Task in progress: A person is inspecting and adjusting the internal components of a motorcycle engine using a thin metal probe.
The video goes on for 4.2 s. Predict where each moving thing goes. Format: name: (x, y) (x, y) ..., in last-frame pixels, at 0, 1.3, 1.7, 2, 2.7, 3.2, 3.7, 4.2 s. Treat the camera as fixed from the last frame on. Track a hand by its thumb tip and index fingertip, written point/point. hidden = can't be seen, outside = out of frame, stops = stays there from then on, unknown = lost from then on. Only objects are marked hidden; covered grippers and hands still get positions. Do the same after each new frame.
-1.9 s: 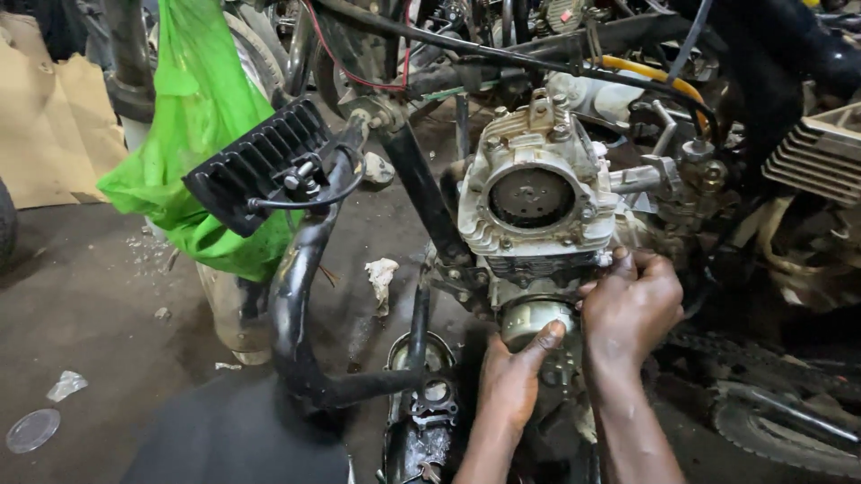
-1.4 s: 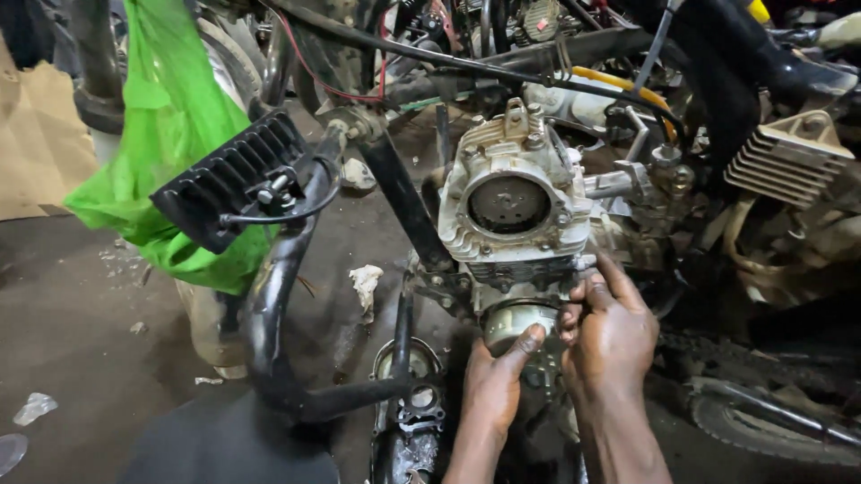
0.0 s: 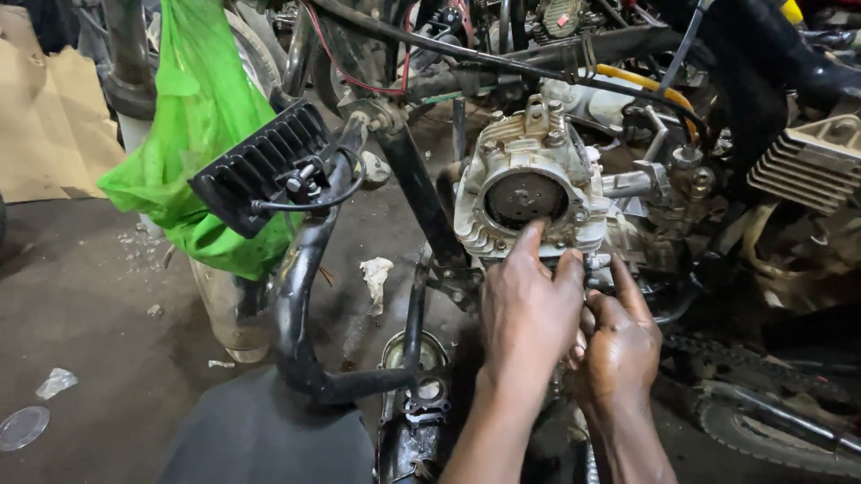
left hand: (572, 249)/(538, 220) (490, 319)/(491, 333) (538, 314)/(526, 335) (547, 315)/(515, 328) (531, 311)/(496, 336) (523, 312)/(499, 302) (519, 305)/(510, 304) (523, 306)/(516, 308)
right hand: (589, 300)/(614, 252) (595, 298)/(615, 252) (593, 298)/(609, 250) (593, 296)/(609, 247) (592, 295)/(610, 250) (598, 286)/(613, 250) (619, 272)/(615, 253) (665, 288)/(640, 281)

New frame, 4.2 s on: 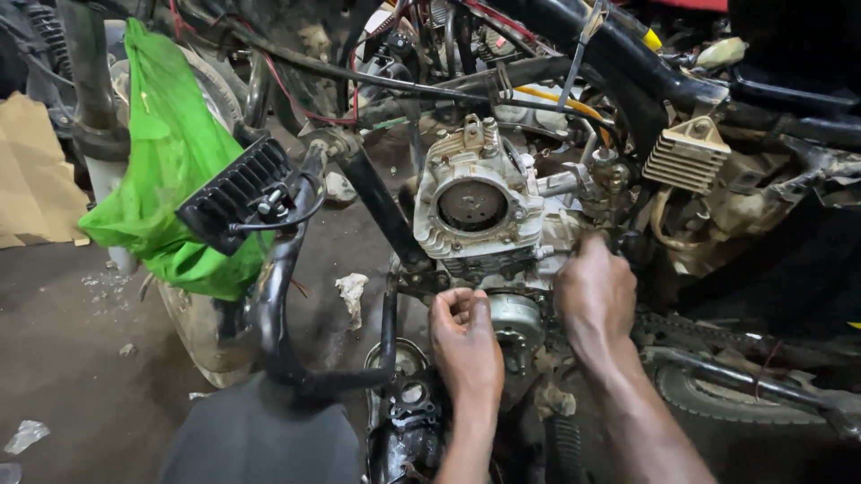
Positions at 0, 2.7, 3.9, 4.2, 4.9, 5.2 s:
thin metal probe: hidden (514, 407) (535, 421) (547, 423) (563, 435) (585, 435)
left hand: (476, 295)/(472, 298) (465, 399)/(505, 414) (496, 414)/(526, 429) (496, 418)/(536, 430) (536, 431)/(556, 441) (536, 425)/(570, 438)
right hand: (588, 266)/(572, 263) outside outside outside outside outside

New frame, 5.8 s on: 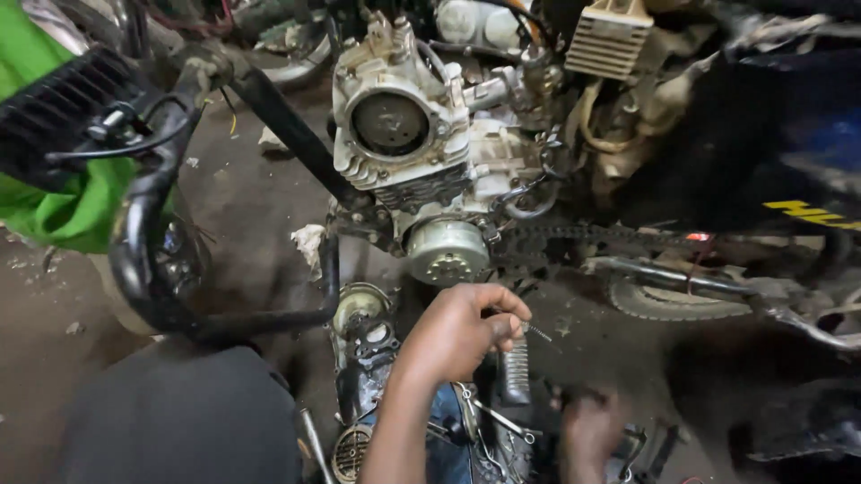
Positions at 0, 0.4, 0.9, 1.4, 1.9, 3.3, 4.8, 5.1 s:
thin metal probe: (537, 331) (502, 285) (499, 291) (483, 283) (487, 206) hidden hidden hidden
small silver bolt: hidden (540, 294) (518, 286) (503, 279) (509, 206) (530, 166) hidden hidden
left hand: (511, 319)/(526, 326) (497, 299)/(483, 298) (488, 300)/(493, 291) (476, 285)/(479, 281) (475, 217)/(486, 213) (516, 131)/(510, 142) (500, 120)/(499, 143) (503, 125)/(498, 135)
right hand: (572, 395)/(572, 392) (560, 292)/(555, 284) (531, 279)/(527, 273) (506, 286)/(500, 270) (513, 209)/(509, 193) (532, 172)/(538, 155) (508, 190)/(491, 185) (500, 174)/(488, 171)

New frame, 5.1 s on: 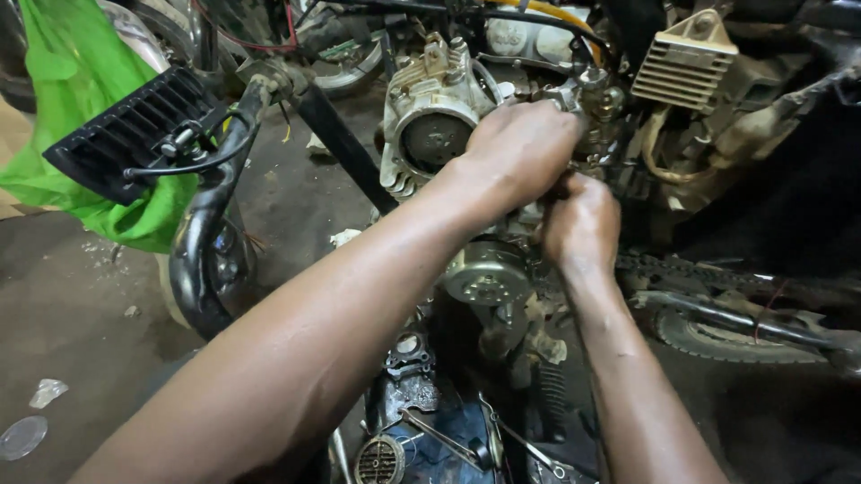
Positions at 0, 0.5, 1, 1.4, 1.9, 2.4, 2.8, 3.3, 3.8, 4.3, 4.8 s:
left hand: (559, 148)/(553, 157) (541, 238)/(541, 256) (493, 270)/(496, 281) (492, 203)/(467, 168) (483, 201)/(464, 172) (476, 227)/(453, 188) (474, 253)/(458, 229) (478, 256)/(466, 236) (481, 262)/(469, 242) (480, 254)/(471, 237) (468, 240)/(458, 222)
right hand: (552, 197)/(539, 193) (542, 189)/(540, 186) (542, 190)/(548, 188) (544, 182)/(545, 195) (541, 181)/(547, 196) (538, 178)/(542, 201) (532, 175)/(551, 201) (534, 195)/(549, 206) (536, 179)/(551, 215) (530, 179)/(542, 203) (540, 195)/(555, 209)

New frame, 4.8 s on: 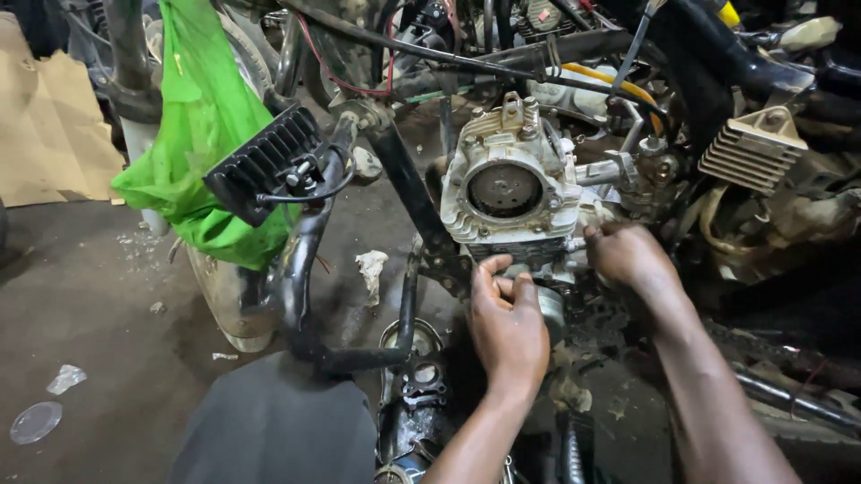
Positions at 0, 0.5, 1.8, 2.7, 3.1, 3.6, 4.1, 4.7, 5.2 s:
round metal flywheel: (548, 311) (548, 311) (548, 311) (548, 311) (548, 311) (512, 310) (501, 304) stops
left hand: (522, 279)/(512, 261) (542, 248)/(520, 208) (494, 260)/(481, 251) (495, 275)/(486, 266) (497, 279)/(487, 270) (498, 297)/(466, 327) (540, 306)/(468, 313) (547, 306)/(472, 313) (550, 306)/(472, 312)
right hand: (585, 243)/(596, 256) (580, 240)/(592, 246) (580, 243)/(593, 256) (582, 233)/(591, 256) (580, 222)/(588, 238) (578, 223)/(589, 248) (566, 228)/(566, 238) (570, 218)/(580, 240) (570, 224)/(576, 236)

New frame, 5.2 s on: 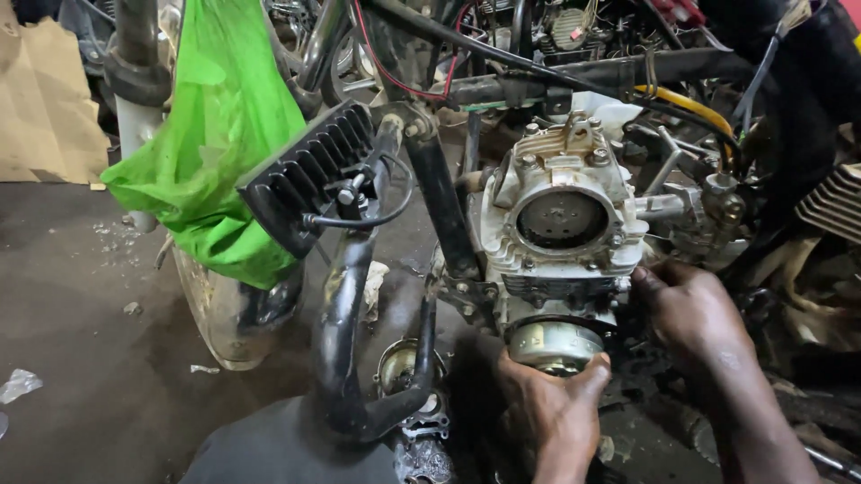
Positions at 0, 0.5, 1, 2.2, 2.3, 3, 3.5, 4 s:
right hand: (635, 268)/(635, 280) (637, 261)/(640, 274) (640, 259)/(636, 282) (640, 264)/(636, 279) (639, 264)/(638, 274) (634, 262)/(632, 271) (637, 281)/(643, 280) (644, 283)/(642, 285)

